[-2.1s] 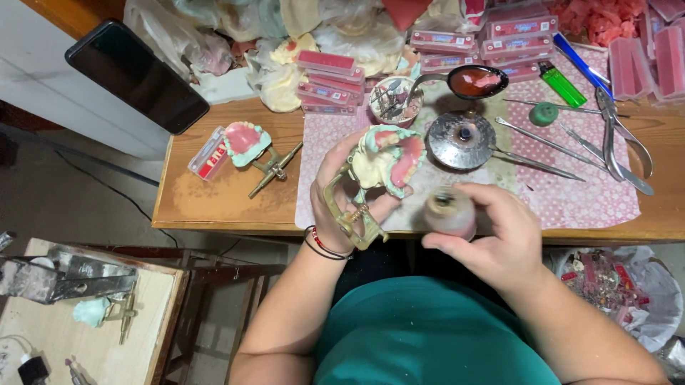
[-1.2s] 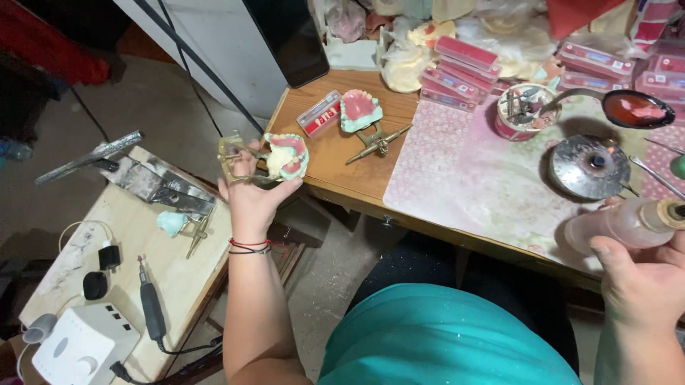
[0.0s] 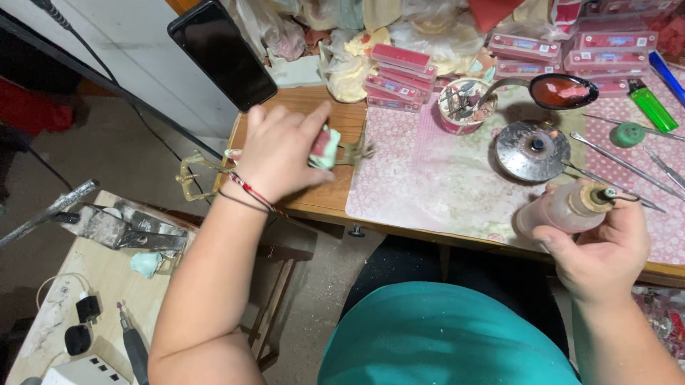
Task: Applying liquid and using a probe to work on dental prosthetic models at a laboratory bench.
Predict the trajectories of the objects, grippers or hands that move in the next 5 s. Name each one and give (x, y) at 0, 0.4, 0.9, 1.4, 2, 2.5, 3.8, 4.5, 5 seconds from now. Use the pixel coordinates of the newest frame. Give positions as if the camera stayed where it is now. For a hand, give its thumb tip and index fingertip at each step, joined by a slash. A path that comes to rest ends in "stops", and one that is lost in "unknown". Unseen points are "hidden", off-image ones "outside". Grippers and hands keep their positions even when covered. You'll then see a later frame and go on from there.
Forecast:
upper denture cast on brass hinge arm: (324, 149) (346, 173) (362, 183) (402, 180) (403, 180) (401, 181) (391, 180) (403, 161) (403, 165)
translucent squeeze bottle with metal nozzle: (564, 210) (564, 210) (545, 209) (458, 209) (472, 209) (472, 207) (484, 203) (438, 216) (447, 208)
left hand: (332, 178)/(330, 108) (340, 215)/(343, 147) (365, 204)/(354, 161) (402, 185)/(386, 151) (411, 195)/(383, 152) (411, 196)/(382, 156) (421, 210)/(376, 148) (399, 175)/(383, 134) (398, 170)/(385, 139)
right hand: (539, 233)/(585, 193) (540, 233)/(587, 195) (519, 238)/(560, 191) (439, 242)/(468, 182) (450, 241)/(483, 184) (449, 244)/(486, 181) (463, 244)/(501, 181) (421, 253)/(445, 190) (426, 242)/(455, 184)

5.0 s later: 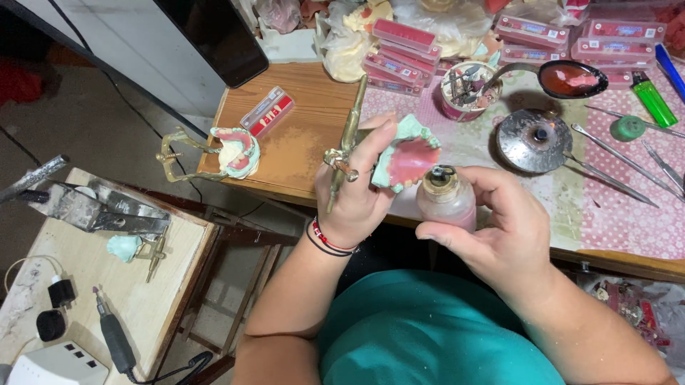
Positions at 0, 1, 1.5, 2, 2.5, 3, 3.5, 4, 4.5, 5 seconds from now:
upper denture cast on brass hinge arm: (404, 155) (396, 149) (396, 149) (393, 149) (393, 152) (387, 154) (386, 161) (388, 166) (392, 169) (391, 173)
translucent squeeze bottle with metal nozzle: (446, 201) (433, 212) (448, 208) (458, 204) (467, 197) (477, 190) (454, 205) (462, 195) (461, 192) (479, 186)
left hand: (399, 160)/(388, 126) (403, 171)/(367, 119) (399, 170)/(369, 120) (394, 172)/(370, 119) (384, 187)/(378, 121) (391, 191)/(380, 123) (386, 192)/(371, 136) (382, 187)/(376, 133) (384, 188)/(386, 135) (402, 192)/(384, 139)
right hand: (423, 235)/(456, 176) (417, 249)/(440, 185) (429, 240)/(454, 180) (441, 237)/(467, 180) (448, 232)/(477, 173) (457, 224)/(492, 163) (438, 245)/(462, 181) (444, 233)/(474, 169) (443, 229)/(471, 170) (457, 220)/(493, 163)

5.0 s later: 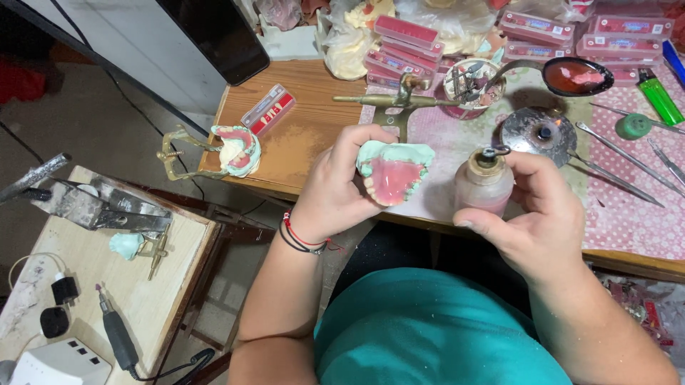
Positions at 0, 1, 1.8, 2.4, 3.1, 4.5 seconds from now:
upper denture cast on brass hinge arm: (394, 171) (399, 151) (394, 151) stops
translucent squeeze bottle with metal nozzle: (483, 184) (487, 188) (460, 200) (489, 189) (462, 199) (542, 193)
left hand: (405, 190)/(387, 137) (407, 182)/(384, 119) (406, 167)/(374, 116) (400, 166)/(361, 120) (396, 161)/(365, 122) (388, 163)/(359, 120)
right hand: (461, 219)/(498, 161) (463, 226)/(508, 164) (438, 237)/(471, 177) (463, 228)/(507, 167) (442, 240)/(474, 178) (517, 227)/(577, 173)

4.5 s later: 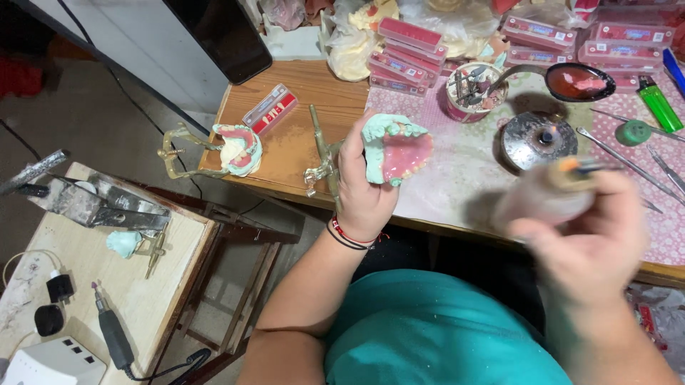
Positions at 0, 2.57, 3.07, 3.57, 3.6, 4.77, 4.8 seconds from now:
upper denture cast on brass hinge arm: (396, 150) (476, 177) (468, 197) (443, 207) (439, 207) (375, 175) (377, 175)
translucent squeeze bottle with metal nozzle: (544, 196) outside stops
left hand: (391, 164)/(362, 120) (477, 191)/(470, 124) (463, 189)/(474, 150) (455, 222)/(457, 166) (454, 222)/(455, 167) (409, 193)/(383, 138) (410, 194)/(383, 139)

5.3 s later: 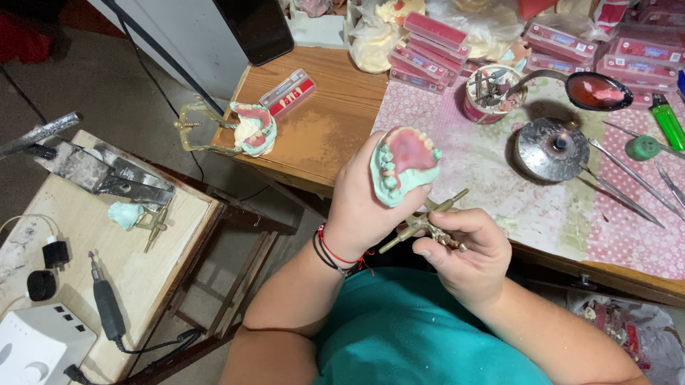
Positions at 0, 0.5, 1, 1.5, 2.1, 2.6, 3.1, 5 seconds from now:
upper denture cast on brass hinge arm: (405, 166) (408, 168) (409, 165) (429, 160) (467, 163) (464, 161) (462, 162) (497, 202)
translucent squeeze bottle with metal nozzle: outside outside outside outside outside (523, 209) (526, 210) hidden
left hand: (428, 188)/(409, 143) (426, 190)/(411, 152) (428, 185)/(413, 146) (448, 185)/(444, 142) (465, 194)/(481, 152) (463, 193)/(476, 148) (459, 193)/(470, 159) (522, 253)/(528, 201)
right hand: (425, 248)/(442, 220) (427, 249)/(445, 222) (429, 257)/(451, 216) outside (677, 220)/outside (484, 231)/(525, 185) (484, 228)/(534, 187) unknown

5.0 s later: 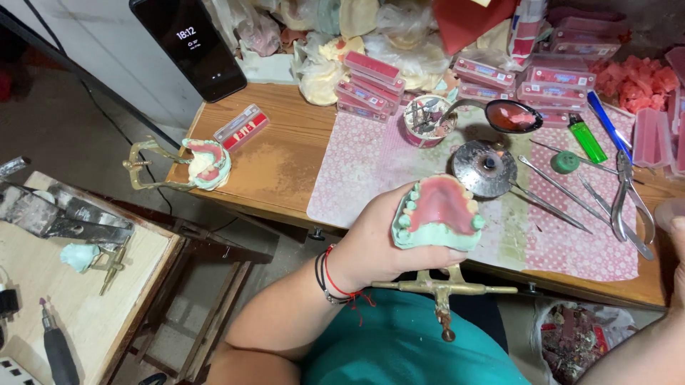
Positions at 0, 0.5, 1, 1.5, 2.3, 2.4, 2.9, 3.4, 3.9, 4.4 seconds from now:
upper denture cast on brass hinge arm: (438, 215) (423, 211) (401, 188) (386, 199) (404, 194) (415, 201) (427, 207) (426, 193) (429, 178) (433, 186)
slim metal wax probe: (552, 207) (552, 207) (552, 207) (568, 213) (599, 181) (597, 181) (592, 178) (598, 170) (632, 128) (633, 133)
left hand: (463, 261)/(465, 211) (450, 259)/(451, 217) (430, 216)/(425, 195) (424, 236)/(402, 171) (426, 230)/(414, 172) (434, 234)/(416, 177) (430, 209)/(422, 179) (442, 204)/(419, 164) (441, 200)/(421, 160) (437, 206)/(424, 169)

